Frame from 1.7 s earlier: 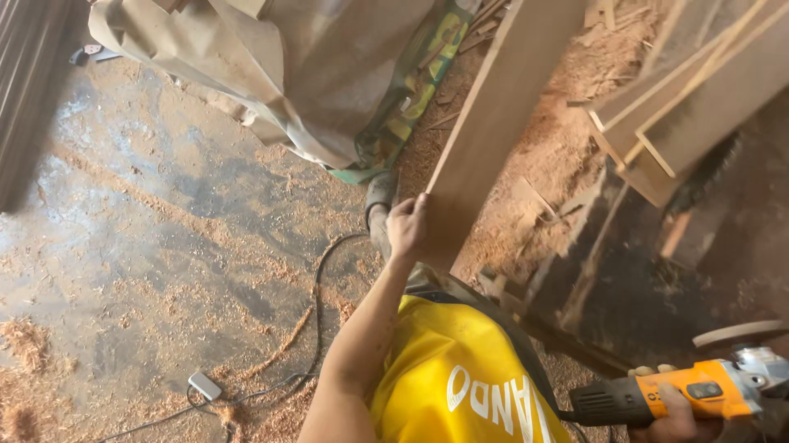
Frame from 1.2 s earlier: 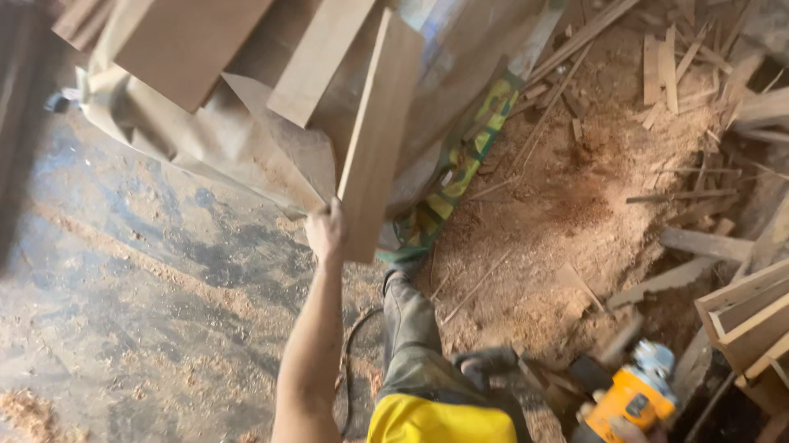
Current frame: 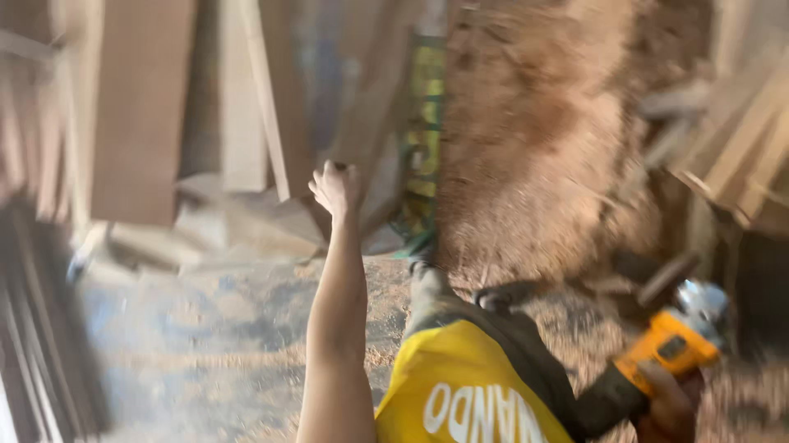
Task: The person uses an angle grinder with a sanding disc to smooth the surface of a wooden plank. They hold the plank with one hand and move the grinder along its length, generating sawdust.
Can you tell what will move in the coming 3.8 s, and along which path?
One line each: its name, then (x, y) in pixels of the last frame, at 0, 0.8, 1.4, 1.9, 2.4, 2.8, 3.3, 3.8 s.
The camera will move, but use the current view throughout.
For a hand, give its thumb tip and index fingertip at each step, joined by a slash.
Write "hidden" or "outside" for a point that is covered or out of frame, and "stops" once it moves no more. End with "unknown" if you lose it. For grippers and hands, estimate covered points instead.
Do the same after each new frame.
orange angle grinder: (663, 353) outside outside outside outside outside outside outside
light wooden plank: (755, 154) outside outside outside outside outside outside outside
left hand: (345, 168)/(334, 168) outside outside outside (719, 309)/(750, 262) (703, 229)/(771, 212) (723, 243)/(763, 187) (757, 304)/(754, 247)
right hand: (642, 368)/(653, 337) outside outside outside outside outside outside outside

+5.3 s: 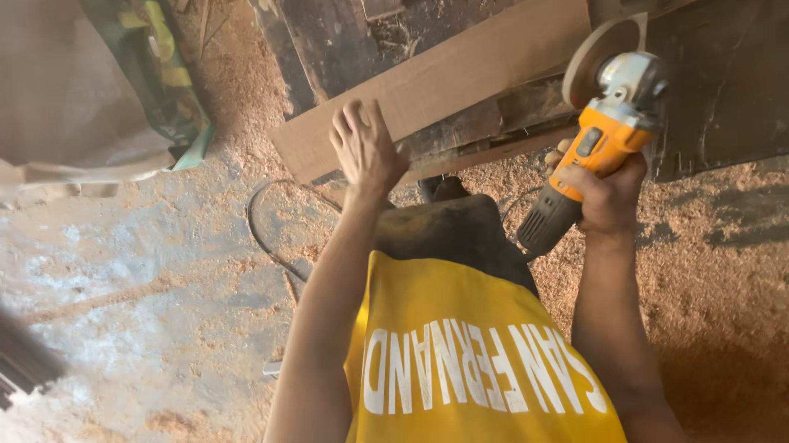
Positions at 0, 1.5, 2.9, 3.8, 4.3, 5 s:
orange angle grinder: (594, 148) (463, 136) (439, 131) (489, 85) (597, 64) (481, 122)
light wooden plank: (434, 86) (424, 107) (427, 84) (427, 89) (445, 86) (431, 79)
left hand: (402, 149)/(365, 106) (369, 127)/(342, 83) (346, 129)/(338, 106) (343, 135)/(337, 108) (343, 136)/(338, 109) (333, 129)/(329, 99)
right hand: (566, 165)/(580, 131) (452, 163)/(479, 134) (433, 158)/(463, 127) (473, 113)/(508, 71) (574, 82)/(615, 46) (470, 153)/(505, 118)

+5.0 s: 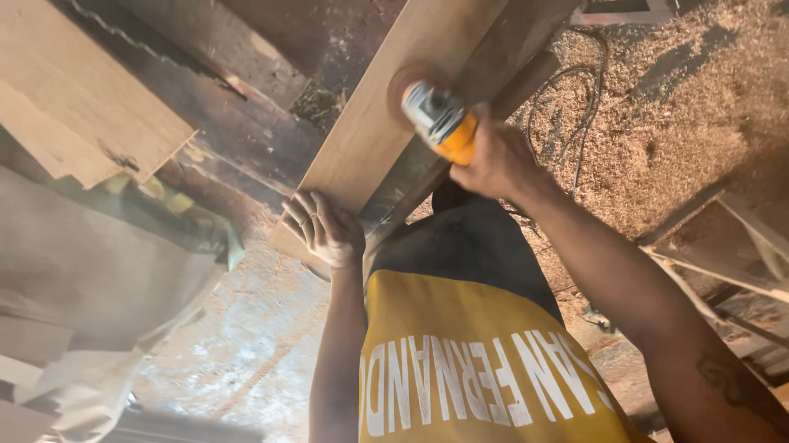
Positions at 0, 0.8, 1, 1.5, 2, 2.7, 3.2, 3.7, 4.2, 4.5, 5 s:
orange angle grinder: (451, 133) (452, 132) (473, 99) (460, 126) (519, 39) (522, 8) (523, 3) (490, 26) (443, 119) (514, 30) (493, 110)
light wooden plank: (385, 113) (380, 95) (379, 91) (385, 99) (385, 94) (385, 103) (396, 102) (385, 109) (378, 112) (386, 103) (371, 84)
right hand: (456, 166)/(471, 116) (457, 162)/(477, 109) (471, 133)/(498, 78) (466, 154)/(491, 100) (503, 72)/(525, 31) (503, 43)/outside (516, 39)/outside (484, 66)/outside (457, 149)/(474, 77) (502, 65)/(532, 9) (486, 138)/(511, 90)

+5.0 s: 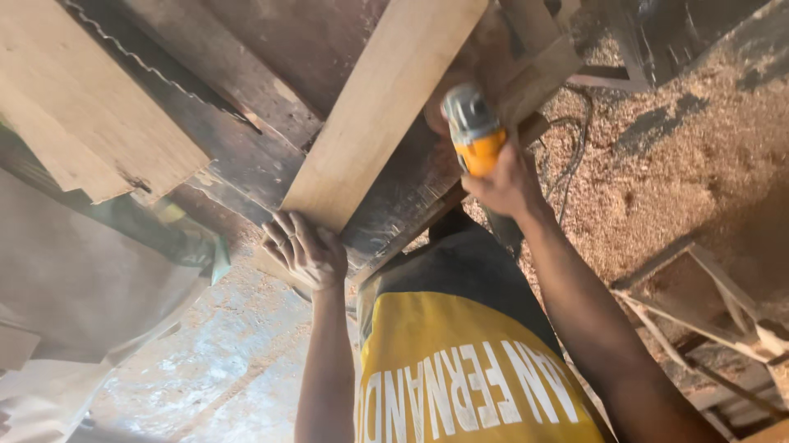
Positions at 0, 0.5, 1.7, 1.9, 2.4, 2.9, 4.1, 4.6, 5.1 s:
orange angle grinder: (480, 148) (531, 171) (505, 131) (466, 160) (437, 157) (538, 79) (496, 126) (487, 148) (525, 120)
light wooden plank: (367, 117) (375, 127) (384, 149) (380, 152) (382, 151) (394, 147) (380, 145) stops
left hand: (321, 225)/(289, 211) (345, 225)/(307, 189) (359, 225)/(316, 192) (358, 224)/(315, 193) (358, 224)/(316, 192) (361, 225)/(321, 191) (356, 220)/(312, 191) stops
right hand: (472, 173)/(497, 131) (513, 193)/(542, 157) (487, 158)/(518, 124) (472, 188)/(494, 141) (436, 188)/(459, 141) (516, 101)/(549, 63) (487, 157)/(519, 112) (479, 179)/(510, 134) (513, 144)/(543, 100)

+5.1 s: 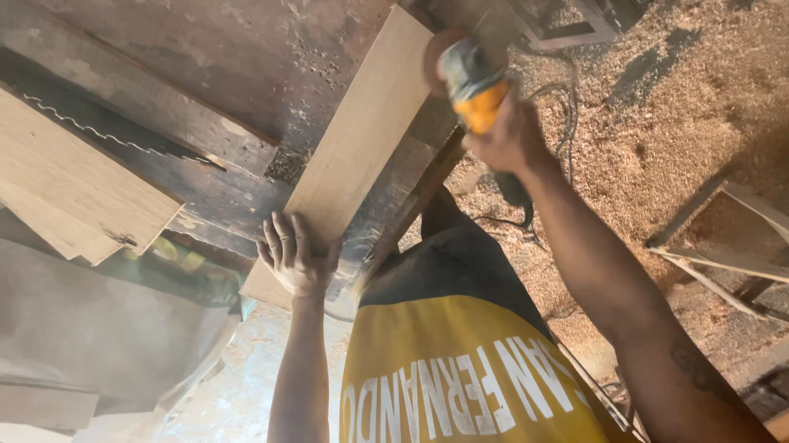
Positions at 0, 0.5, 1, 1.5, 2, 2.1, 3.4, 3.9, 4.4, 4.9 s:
orange angle grinder: (480, 105) (472, 71) (431, 114) (525, 125) (524, 148) (493, 151) (417, 176) (509, 60) (383, 153) (363, 182)
light wooden plank: (353, 154) (350, 145) (350, 156) (342, 150) (346, 148) (352, 140) (354, 132) (359, 131) (355, 133) (355, 124)
left hand: (340, 233)/(292, 211) (341, 231)/(291, 208) (341, 234)/(292, 207) (338, 230)/(277, 192) (267, 259)/(264, 267) (273, 254)/(269, 265) (282, 229)/(254, 216) (283, 233)/(258, 220) (286, 235)/(259, 223) (276, 246)/(261, 230)
right hand: (472, 131)/(493, 81) (463, 105)/(492, 53) (434, 146)/(449, 88) (506, 140)/(516, 94) (502, 168)/(514, 128) (481, 175)/(489, 131) (417, 202)/(429, 153) (494, 82)/(523, 32) (383, 177)/(395, 131) (373, 206)/(375, 157)

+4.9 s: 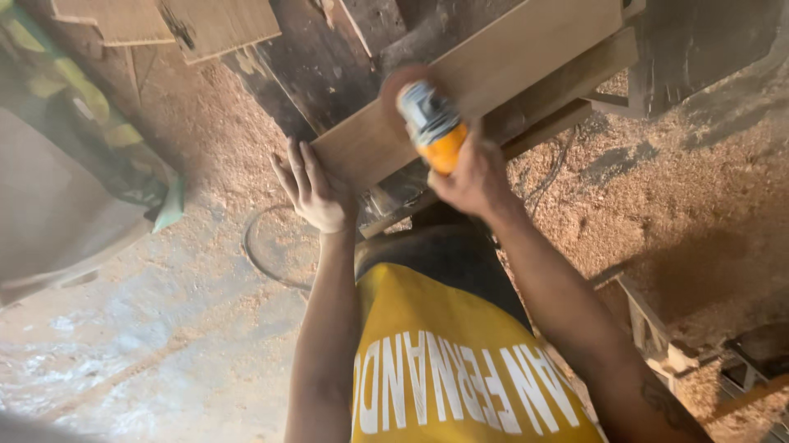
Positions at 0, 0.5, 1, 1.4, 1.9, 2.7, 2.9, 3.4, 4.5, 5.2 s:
orange angle grinder: (440, 141) (563, 67) (582, 66) (438, 154) (569, 106) (647, 174) (658, 160) (665, 113) (545, 71) (520, 84)
light wooden plank: (462, 81) (441, 98) (442, 97) (450, 89) (440, 92) (444, 77) (467, 38) (446, 103) (417, 86) (416, 94)
left hand: (311, 165)/(302, 140) (304, 169)/(293, 149) (306, 173)/(296, 147) (298, 169)/(294, 144) (297, 168)/(284, 146) (477, 103)/(451, 6) (489, 82)/outside (394, 110)/(392, 130) (387, 114)/(370, 82) (380, 122)/(362, 94)
right hand: (438, 169)/(466, 123) (543, 90)/(564, 65) (554, 85)/(580, 44) (434, 180)/(459, 140) (547, 129)/(596, 88) (627, 175)/(647, 154) (639, 161)/(656, 142) (648, 117)/(666, 95) (527, 99)/(542, 74) (505, 107)/(546, 64)

